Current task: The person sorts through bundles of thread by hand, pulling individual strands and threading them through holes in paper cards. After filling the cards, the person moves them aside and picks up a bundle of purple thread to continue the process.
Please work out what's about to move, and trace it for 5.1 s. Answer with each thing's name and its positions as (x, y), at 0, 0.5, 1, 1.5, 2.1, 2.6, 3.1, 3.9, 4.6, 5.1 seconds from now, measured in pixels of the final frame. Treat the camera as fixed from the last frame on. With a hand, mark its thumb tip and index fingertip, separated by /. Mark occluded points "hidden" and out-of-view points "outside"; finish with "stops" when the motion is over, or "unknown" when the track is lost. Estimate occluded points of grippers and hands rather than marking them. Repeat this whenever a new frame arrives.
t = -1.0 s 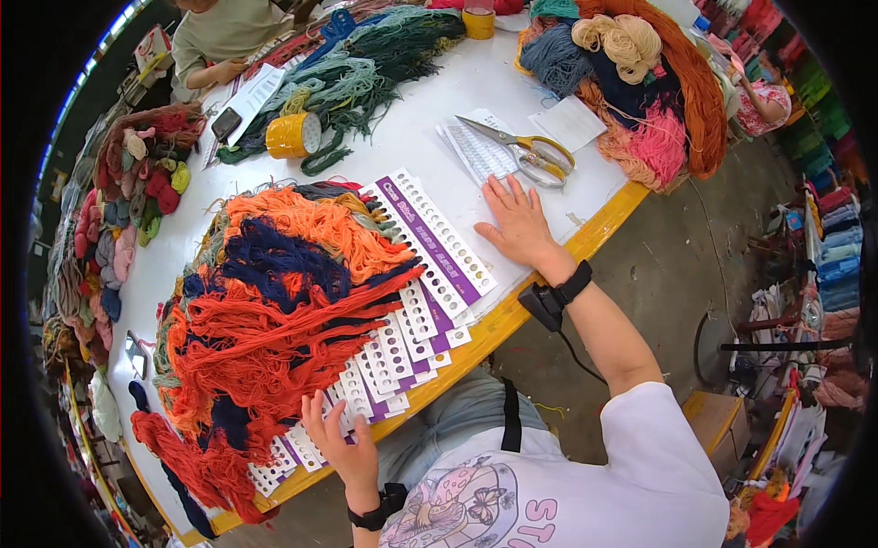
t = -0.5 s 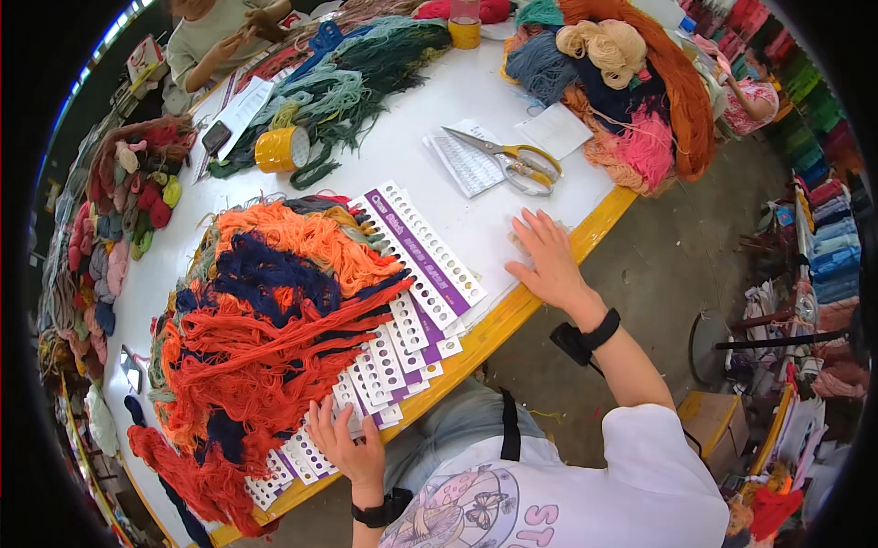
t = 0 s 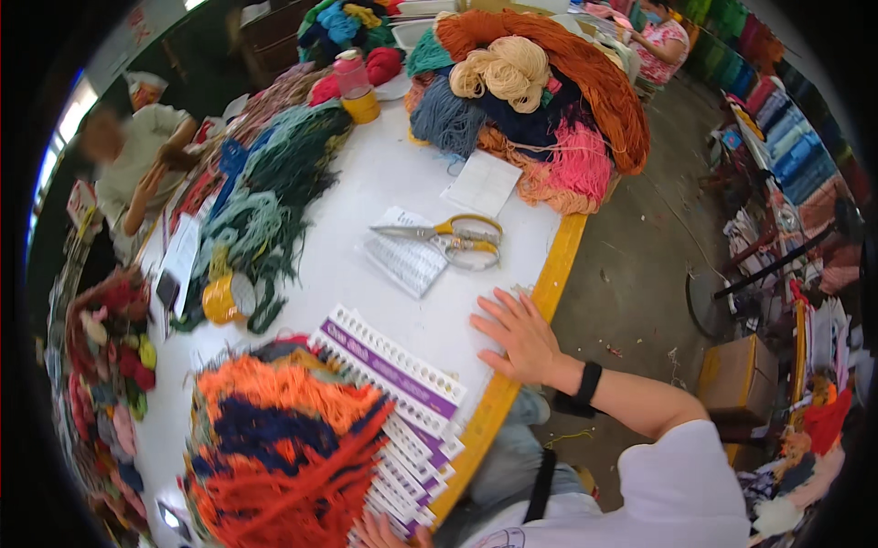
maroon-purple thread skein: hidden (591, 84) (591, 84) (561, 110) (648, 57) (630, 212) (401, 456) outside outside hidden
loose red thread strands on cards: (291, 499) (291, 499) (291, 499) (291, 499) (291, 499) (291, 499) (291, 499) (291, 499) (291, 499) (257, 547)
left hand: (424, 525)/(382, 515) (426, 457)/(389, 447) (565, 43)/(549, 20) (567, 63)/(543, 45) (675, 45)/(629, 43) (682, 219)/(607, 171) (359, 486)/(343, 470) outside outside unknown
right hand: (488, 354)/(481, 320) (486, 386)/(471, 346) (623, 67)/(623, 69) (555, 104)/(551, 98) (708, 65)/(676, 32) (692, 191)/(673, 153) (422, 438)/(382, 417) outside outside outside

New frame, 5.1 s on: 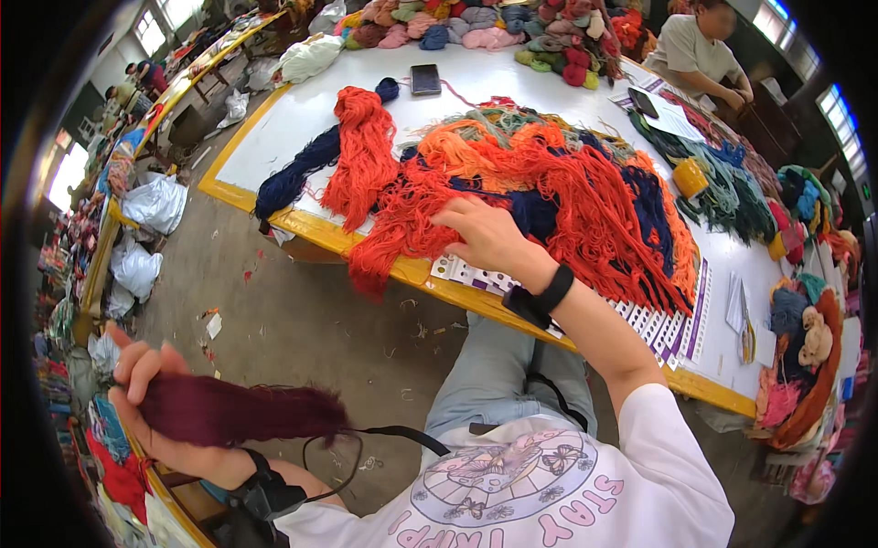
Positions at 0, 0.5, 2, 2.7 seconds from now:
maroon-purple thread skein: (226, 410) (295, 346) (474, 337) (385, 320)
loose red thread strands on cards: (528, 185) (523, 186) (544, 189) (551, 197)
left hand: (127, 392)/(120, 323) (225, 336)/(248, 318) (508, 333)/(511, 303) (307, 278)/(335, 266)
right hand: (447, 259)/(434, 237) (521, 147)/(519, 145) (441, 250)/(427, 239) (497, 292)/(477, 258)

